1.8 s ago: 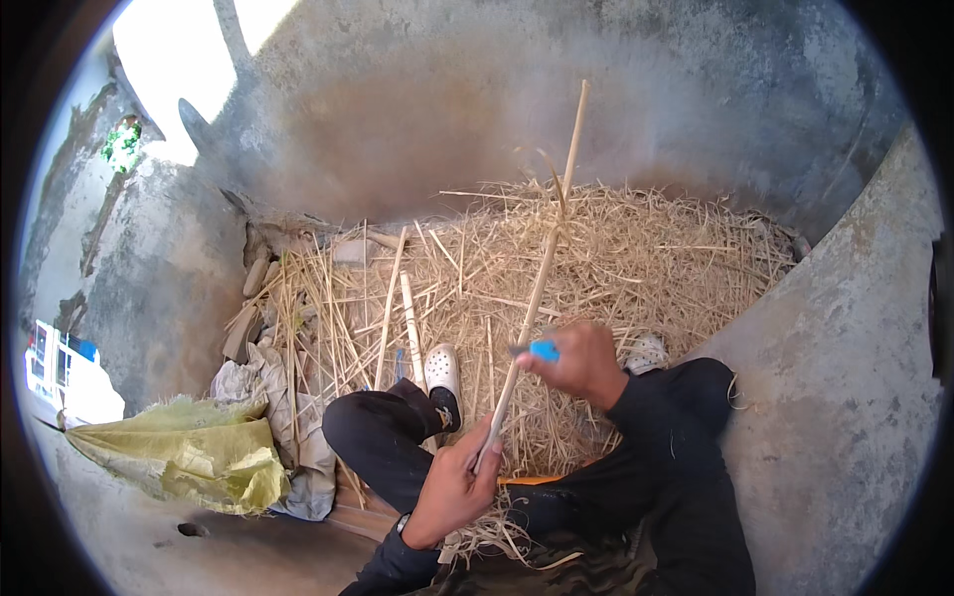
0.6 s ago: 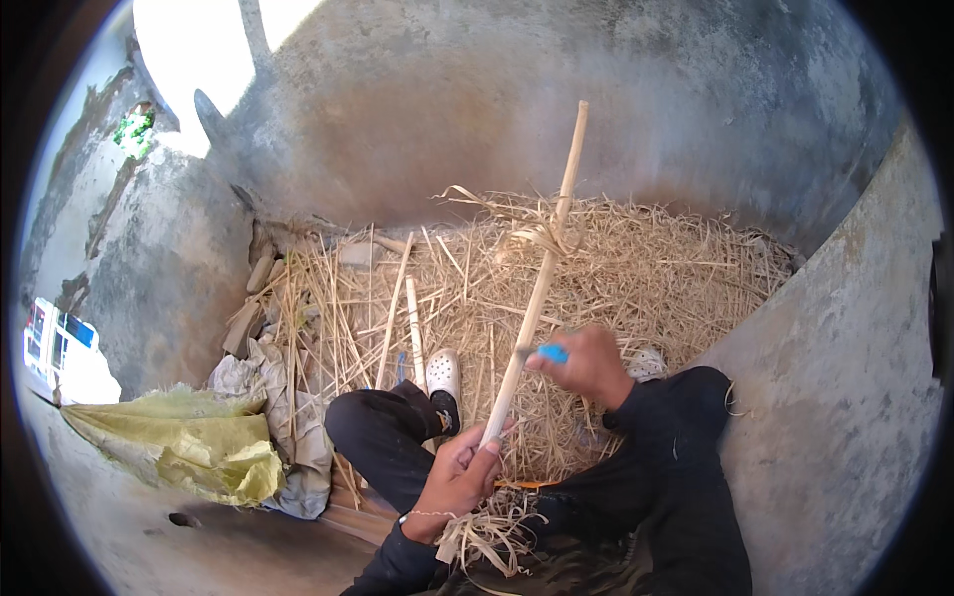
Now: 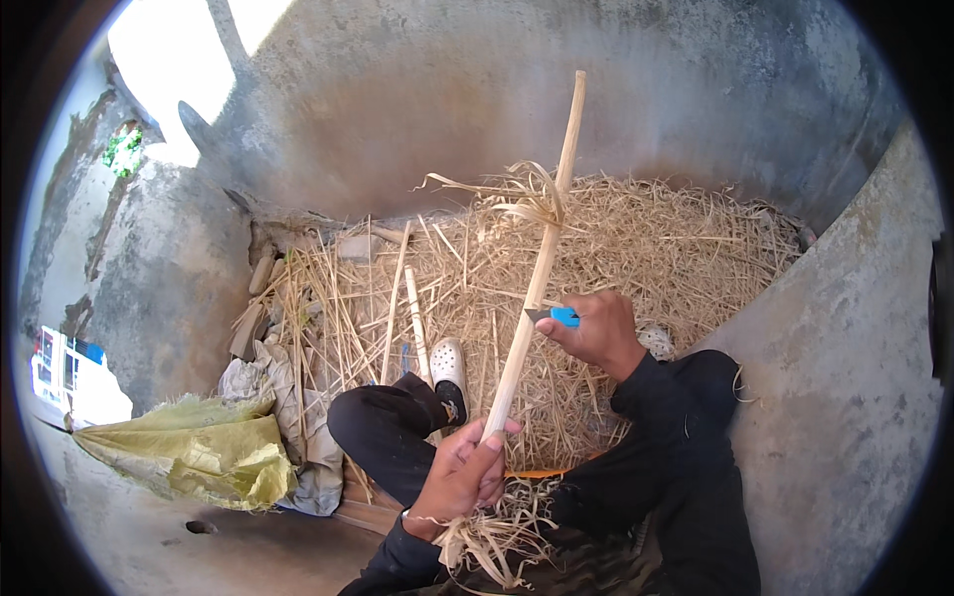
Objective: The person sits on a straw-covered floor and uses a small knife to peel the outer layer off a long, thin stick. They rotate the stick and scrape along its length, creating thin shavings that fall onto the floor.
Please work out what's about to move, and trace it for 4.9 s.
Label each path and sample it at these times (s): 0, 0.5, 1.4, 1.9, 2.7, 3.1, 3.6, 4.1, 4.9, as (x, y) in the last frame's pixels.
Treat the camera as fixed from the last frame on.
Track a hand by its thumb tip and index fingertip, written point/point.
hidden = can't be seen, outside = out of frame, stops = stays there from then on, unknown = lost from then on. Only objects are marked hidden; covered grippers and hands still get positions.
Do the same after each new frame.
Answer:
long pale wooden stick: (538, 288) (522, 282) (548, 312) (524, 279) (538, 293) (549, 311) (489, 284) (470, 269) (541, 295)
small knife with blue handle: (560, 316) (539, 356) (593, 253) (527, 396) (558, 326) (610, 254) (513, 386) (514, 320) (591, 234)
left hand: (499, 436)/(517, 429) (500, 429)/(513, 430) (515, 462)/(527, 470) (473, 419)/(477, 443) (485, 437)/(484, 464) (497, 451)/(496, 481) (465, 424)/(473, 452) (464, 427)/(471, 451) (507, 453)/(508, 474)
right hand: (534, 327)/(580, 330) (512, 381)/(564, 355) (569, 253)/(600, 268) (508, 413)/(550, 389) (534, 340)/(577, 336) (587, 243)/(607, 273) (491, 406)/(538, 381) (489, 340)/(538, 321) (559, 245)/(601, 252)

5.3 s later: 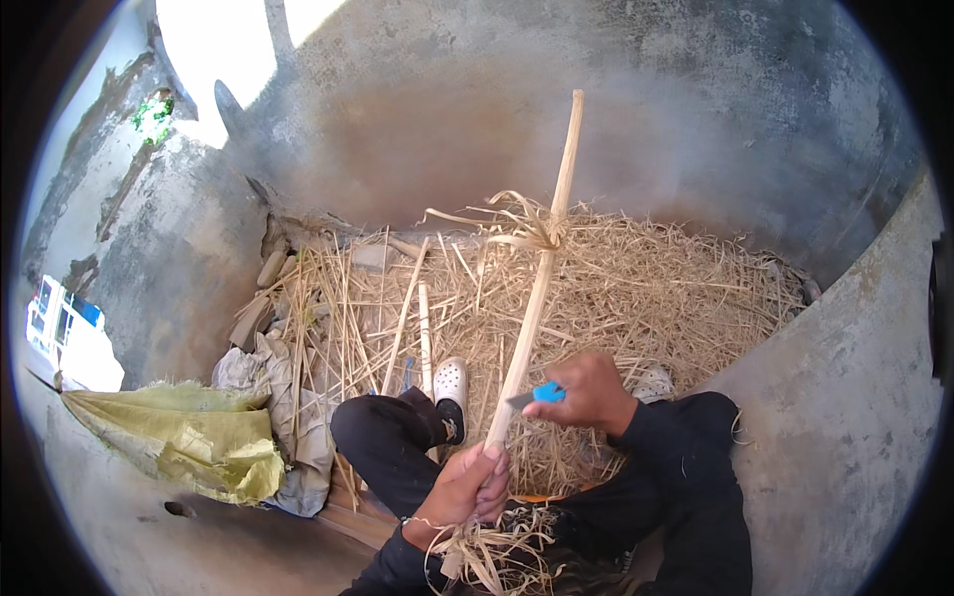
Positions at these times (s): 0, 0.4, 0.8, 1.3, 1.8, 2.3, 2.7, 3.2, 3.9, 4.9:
long pale wooden stick: (537, 301) (555, 300) (574, 323) (554, 303) (556, 306) (570, 326) (562, 308) (564, 321) (585, 338) (552, 316)
small knife with blue handle: (544, 393) (550, 398) (620, 278) (551, 399) (573, 345) (609, 297) (578, 362) (598, 316) (632, 292) (571, 353)
left hand: (497, 445)/(499, 469) (510, 453)/(511, 477) (527, 476)/(521, 499) (515, 454)/(516, 475) (516, 455)/(512, 474) (526, 483)/(519, 502) (515, 465)/(516, 483) (523, 473)/(517, 492) (525, 491)/(516, 509) (511, 462)/(509, 486)
right hand: (523, 410)/(568, 394) (525, 425)/(570, 399) (595, 279)/(624, 295) (527, 428)/(575, 400) (543, 367)/(589, 358) (580, 303)/(618, 312) (552, 378)/(590, 372) (570, 322)/(611, 332) (603, 289)/(628, 303) (545, 367)/(582, 367)

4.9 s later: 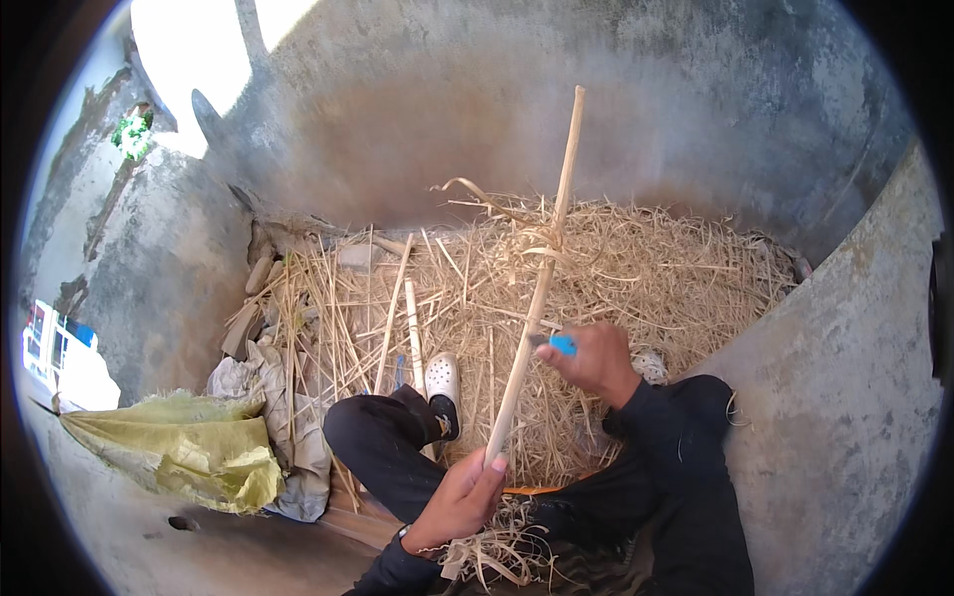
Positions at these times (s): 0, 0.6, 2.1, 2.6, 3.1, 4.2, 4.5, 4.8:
long pale wooden stick: (537, 305) (552, 323) (534, 316) (527, 316) (538, 324) (525, 317) (532, 314) (534, 321)
small knife with blue handle: (559, 343) (602, 294) (541, 370) (531, 396) (559, 337) (529, 390) (531, 390) (540, 366)
left hand: (502, 456)/(502, 480) (507, 470)/(515, 480) (502, 460)/(520, 449) (499, 465)/(517, 453) (507, 476)/(520, 464) (497, 458)/(497, 419) (497, 468)/(496, 426) (495, 477)/(492, 434)
right hand: (533, 357)/(571, 356) (574, 291)/(596, 306) (517, 389)/(563, 375) (509, 400)/(548, 388) (534, 354)/(573, 351) (515, 408)/(546, 394) (519, 391)/(546, 381) (524, 378)/(549, 373)

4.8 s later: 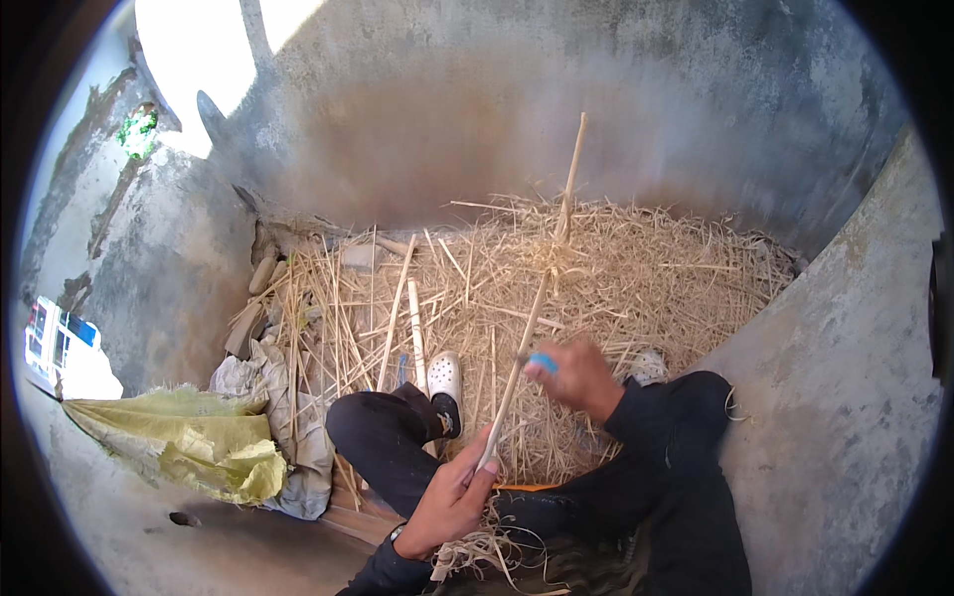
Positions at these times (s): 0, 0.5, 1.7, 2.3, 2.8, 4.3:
small knife with blue handle: (540, 361) (534, 377) (544, 358) (530, 395) (562, 345) (580, 313)
left hand: (495, 469)/(492, 428) (499, 467)/(497, 425) (498, 478)/(494, 434) (500, 454)/(511, 419) (511, 465)/(519, 431) (508, 471)/(514, 431)
right hand: (523, 373)/(549, 368) (526, 371)/(546, 366) (534, 348)/(548, 349) (516, 395)/(551, 386) (537, 360)/(574, 350) (548, 327)/(576, 334)

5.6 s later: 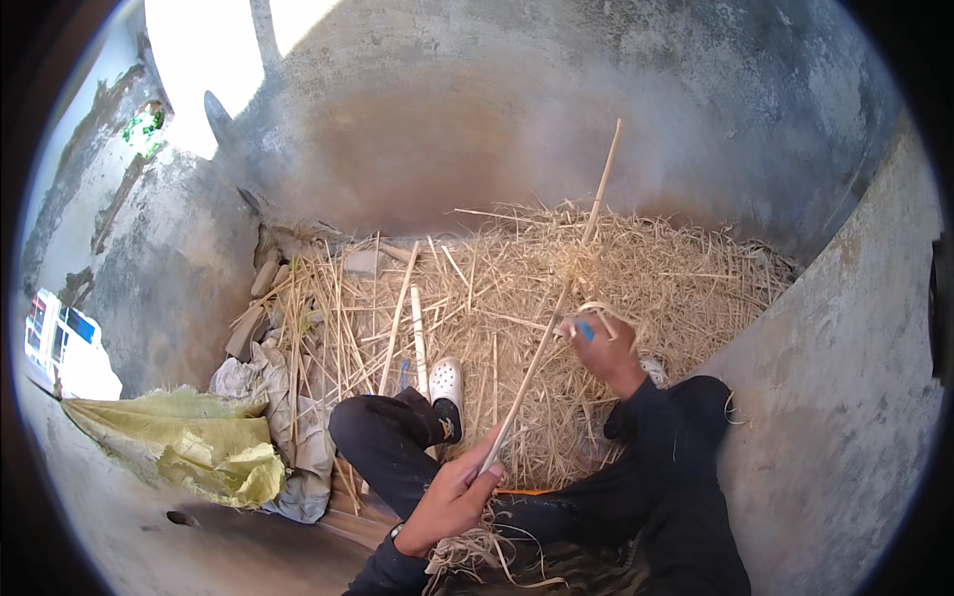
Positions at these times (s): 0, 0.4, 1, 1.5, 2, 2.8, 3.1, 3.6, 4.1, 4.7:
long pale wooden stick: (550, 326) (547, 312) (545, 317) (545, 329) (542, 325) (529, 332) (542, 328) (543, 338) (545, 351) (539, 337)
small knife with blue handle: (583, 329) (555, 365) (551, 365) (563, 346) (534, 397) (536, 376) (542, 384) (554, 359) (585, 318) (539, 389)
right hand: (557, 334)/(574, 338) (530, 379)/(565, 379) (527, 381)/(566, 376) (545, 344)/(572, 350) (520, 394)/(546, 386) (518, 380)/(545, 380) (521, 388)/(549, 387) (536, 360)/(555, 363) (558, 317)/(568, 324) (527, 382)/(542, 380)

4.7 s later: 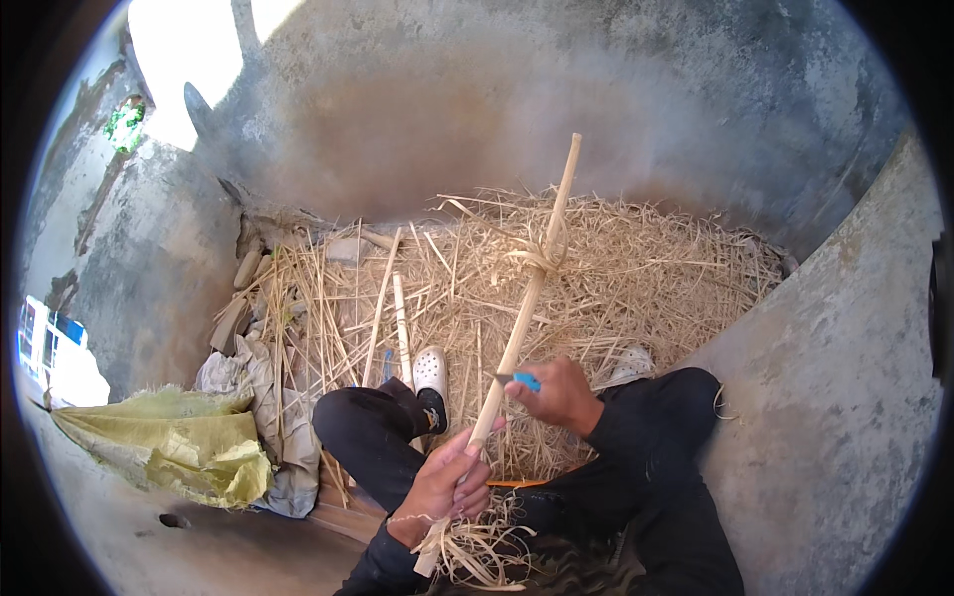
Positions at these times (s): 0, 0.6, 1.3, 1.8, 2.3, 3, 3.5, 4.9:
long pale wooden stick: (520, 328) (519, 341) (514, 331) (526, 330) (539, 342) (534, 352) (514, 345) (514, 339)
small knife with blue handle: (522, 380) (562, 311) (533, 358) (544, 345) (588, 299) (573, 315) (556, 328) (530, 355)
left hand: (480, 450)/(500, 425) (483, 465)/(503, 443) (477, 458)/(495, 432) (482, 464)/(500, 437) (492, 467)/(506, 441) (489, 489)/(502, 457) (474, 473)/(485, 442) (473, 474)/(477, 436)
right hand: (509, 374)/(525, 370) (536, 310)/(557, 327) (509, 369)/(537, 372) (527, 343)/(547, 351) (544, 311)/(565, 322) (542, 312)/(558, 327) (530, 333)/(553, 340) (509, 358)/(536, 363)

